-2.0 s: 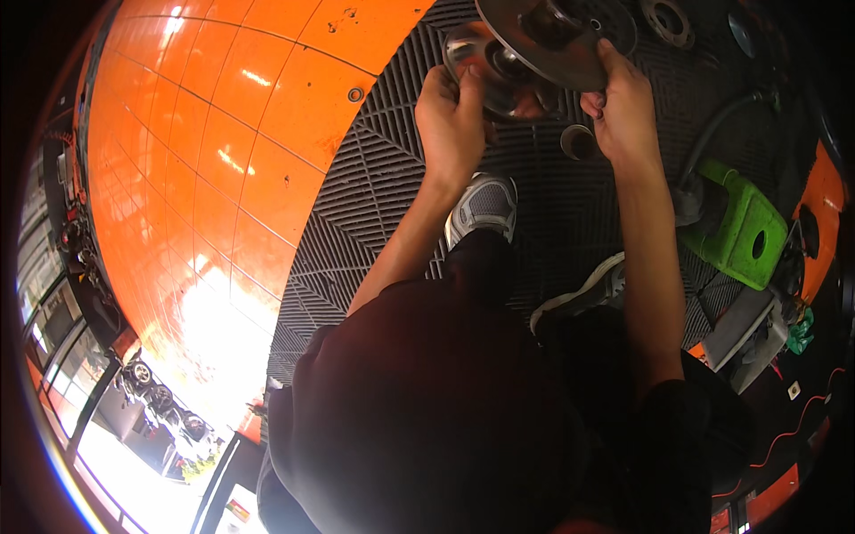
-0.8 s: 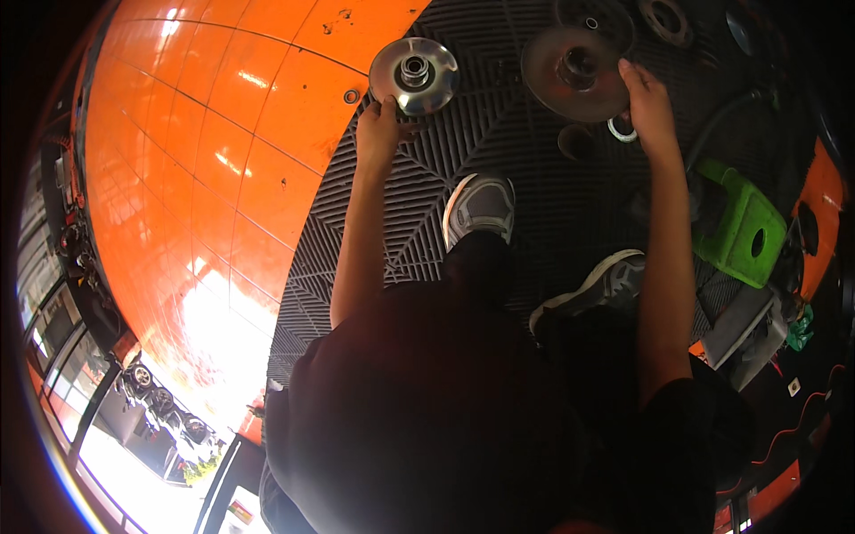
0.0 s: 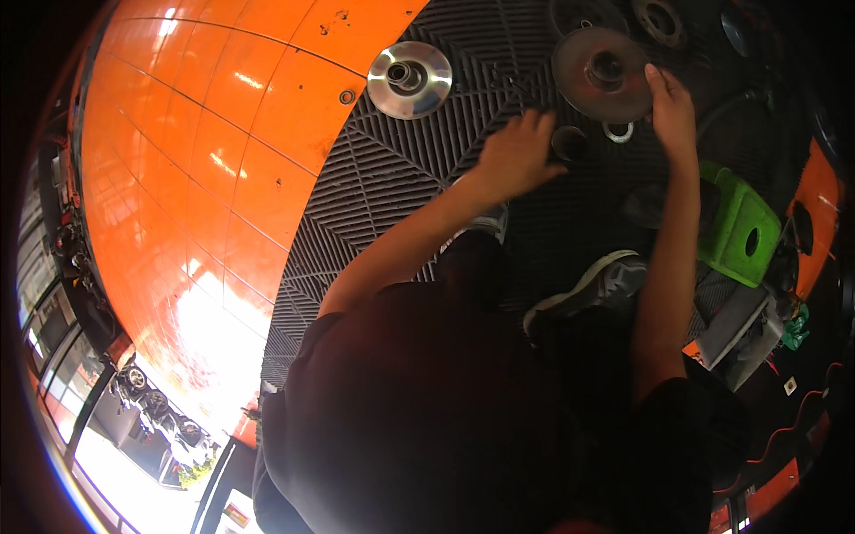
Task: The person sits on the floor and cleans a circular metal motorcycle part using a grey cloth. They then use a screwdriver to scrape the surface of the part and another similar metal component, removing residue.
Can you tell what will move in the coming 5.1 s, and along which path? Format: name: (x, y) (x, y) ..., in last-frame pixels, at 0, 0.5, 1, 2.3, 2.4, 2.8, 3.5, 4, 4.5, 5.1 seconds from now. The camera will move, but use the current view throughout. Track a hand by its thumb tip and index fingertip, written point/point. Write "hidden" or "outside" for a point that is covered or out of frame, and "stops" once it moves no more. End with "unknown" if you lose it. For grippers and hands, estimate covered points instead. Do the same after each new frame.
dark rusty pulley half: (604, 75) (567, 112) (537, 146) stops
grey cloth: (645, 207) (645, 207) (645, 207) (664, 183) (665, 186) (663, 178) (668, 207) (668, 201) (678, 204) (625, 216)
left hand: (558, 164)/(547, 119) (558, 213)/(575, 193) (557, 226)/(581, 203) (662, 200)/(646, 179) (660, 204)/(646, 186) (656, 203)/(656, 180) (651, 218)/(654, 195) (645, 202)/(645, 187) (647, 177)/(632, 133) (606, 215)/(605, 221)
right hand: (647, 65)/(639, 76) (596, 92)/(601, 89) (585, 111)/(593, 110) (682, 223)/(688, 186) (682, 227)/(690, 193) (676, 229)/(690, 211) (691, 232)/(687, 234) (701, 225)/(688, 220) (707, 208)/(709, 192) (592, 116)/(594, 103)

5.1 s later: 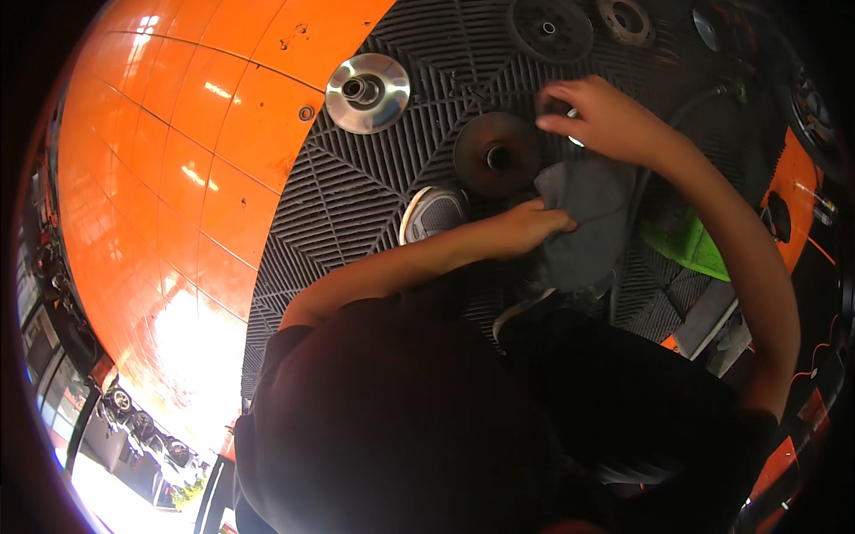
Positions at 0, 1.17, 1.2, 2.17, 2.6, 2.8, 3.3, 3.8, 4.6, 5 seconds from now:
grey cloth: (588, 220) (547, 226) (548, 227) (536, 211) (535, 222) (536, 222) (532, 219) (535, 220) (545, 213) (545, 212)
bunch of small metal pins: (462, 84) hidden hidden (483, 92) (447, 92) (449, 95) (487, 145) (529, 210) (537, 208) (536, 208)
left hand: (568, 221)/(567, 227) (532, 216)/(543, 226) (530, 215)/(542, 225) (516, 178)/(545, 200) (512, 177)/(532, 196) (511, 177)/(530, 195) (497, 172)/(542, 185) (514, 174)/(550, 186) (523, 188)/(541, 196) unknown
right hand: (548, 123)/(551, 109) (474, 96)/(472, 80) (475, 97)/(474, 80) (489, 105)/(482, 90) (450, 103)/(452, 84) (454, 103)/(455, 86) (559, 199)/(549, 179) (561, 213)/(552, 192) (493, 92)/(490, 69) (454, 80)/(452, 65)

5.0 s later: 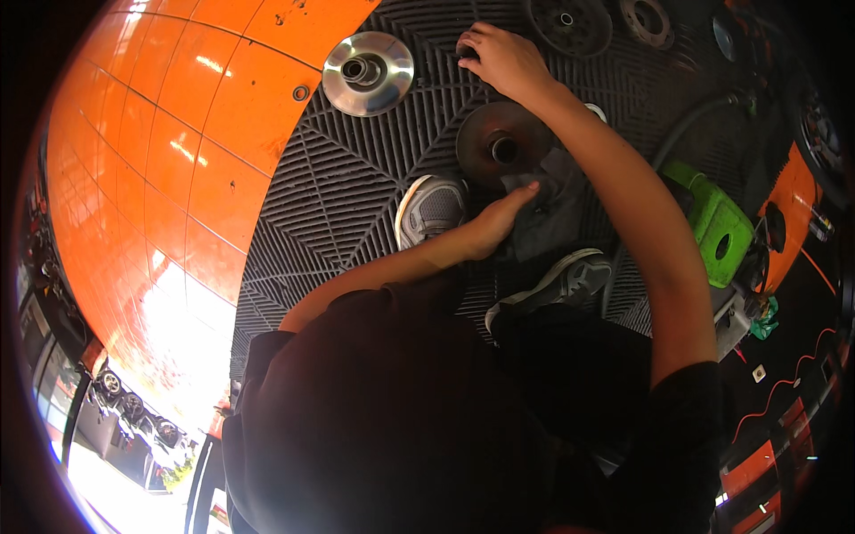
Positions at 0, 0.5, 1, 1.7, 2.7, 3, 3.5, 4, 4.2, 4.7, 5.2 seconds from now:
right hand: (463, 62)/(463, 46) (486, 60)/(483, 44) (482, 57)/(469, 49) (487, 57)/(482, 46) (480, 71)/(486, 56) (524, 127)/(524, 109) (565, 194)/(559, 174) (587, 181)/(584, 162) (597, 184)/(593, 168) (568, 204)/(568, 165) (565, 203)/(566, 167)

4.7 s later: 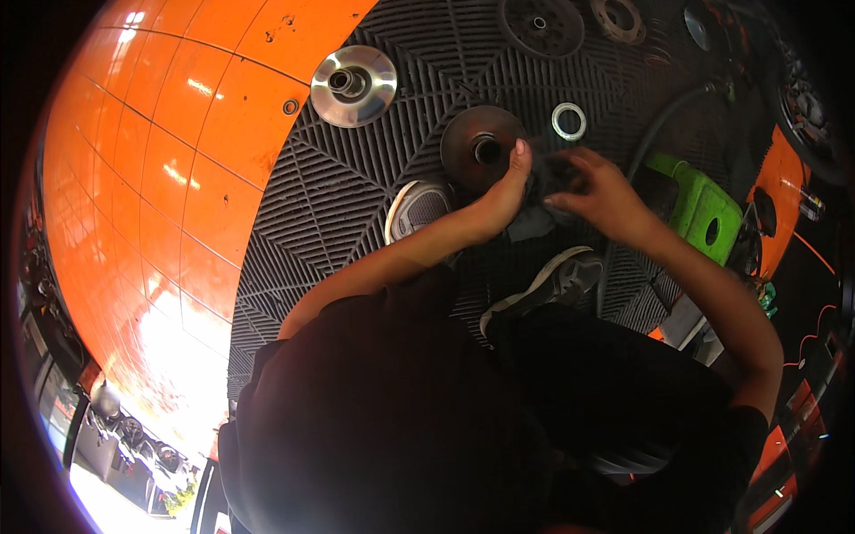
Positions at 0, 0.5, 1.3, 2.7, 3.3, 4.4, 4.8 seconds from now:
grey cloth: (542, 191) (546, 197) (751, 135) (791, 144) (793, 151) (788, 151) (792, 163)
left hand: (514, 139)/(547, 149) (531, 137)/(525, 130) (803, 166)/(740, 78) (800, 120)/(792, 92) (799, 123)/(791, 98) (789, 135)/(794, 107) (794, 114)/(795, 93)
right hand: (552, 200)/(550, 163) (549, 199)/(547, 163) (808, 118)/(773, 87) (808, 133)/(791, 106) (813, 140)/(800, 112) (814, 145)/(805, 128) (816, 145)/(805, 120)

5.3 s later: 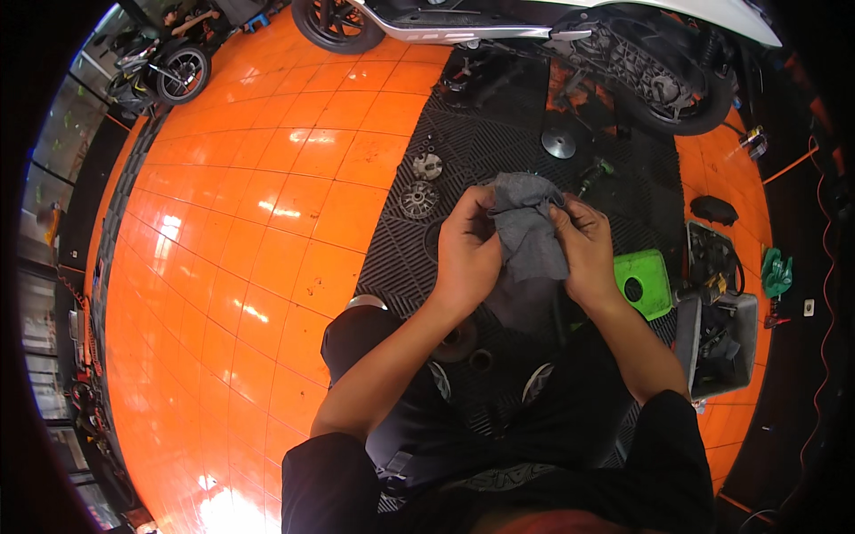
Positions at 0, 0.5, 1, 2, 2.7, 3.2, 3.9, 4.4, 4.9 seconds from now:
grey cloth: (528, 240) (525, 247) (524, 250) (530, 242) (524, 238) (524, 243) (521, 250) (522, 245) (513, 250)
left hand: (521, 219)/(512, 201) (518, 232)/(518, 213) (516, 228)/(512, 202) (525, 235)/(517, 206) (502, 233)/(496, 201) (503, 235)/(497, 203) (515, 238)/(505, 212) (511, 229)/(511, 203) (505, 228)/(501, 204)
right hand: (543, 212)/(536, 211) (537, 218)/(537, 213) (537, 228)/(535, 208) (547, 212)/(532, 204) (546, 208)/(535, 195) (555, 207)/(542, 198) (533, 219)/(525, 211) (539, 209)/(536, 197) (531, 228)/(533, 208)

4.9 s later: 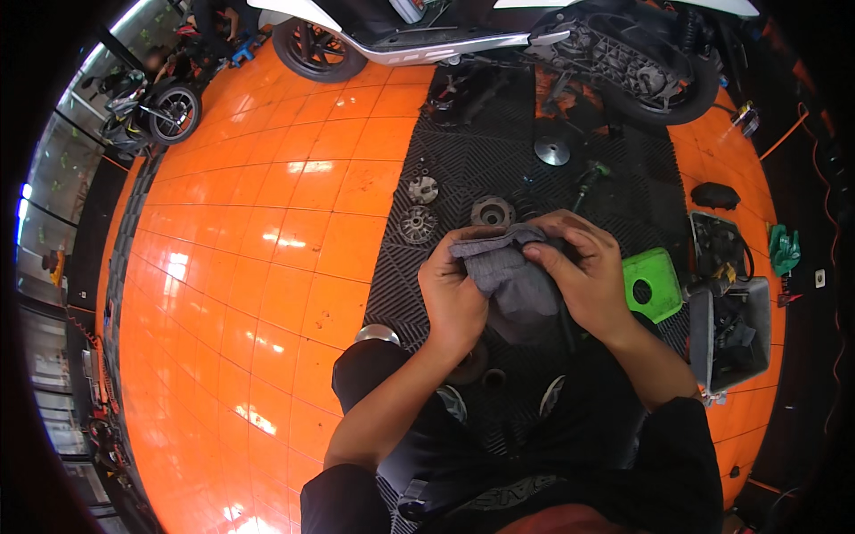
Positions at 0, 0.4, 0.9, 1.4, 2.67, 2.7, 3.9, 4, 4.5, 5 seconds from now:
grey cloth: (510, 275) (518, 271) (516, 266) (517, 269) (512, 262) (512, 262) (518, 267) (516, 264) (490, 248) (465, 246)
bunch of small metal pins: hidden (517, 239) (518, 233) (520, 235) (523, 232) (523, 232) (535, 234) (532, 231) (541, 203) hidden
left hand: (501, 253)/(494, 229) (505, 256)/(504, 227) (503, 252)/(505, 224) (502, 254)/(502, 236) (510, 250)/(521, 225) (509, 250)/(520, 226) (501, 254)/(503, 227) (499, 251)/(503, 226) (457, 224)/(459, 197) (419, 223)/(419, 207)
right hand: (526, 252)/(526, 231) (529, 246)/(536, 225) (529, 241)/(533, 224) (530, 244)/(529, 229) (539, 252)/(523, 222) (538, 252)/(522, 220) (537, 248)/(525, 223) (534, 243)/(522, 222) (550, 211)/(529, 195) (681, 229)/(682, 221)

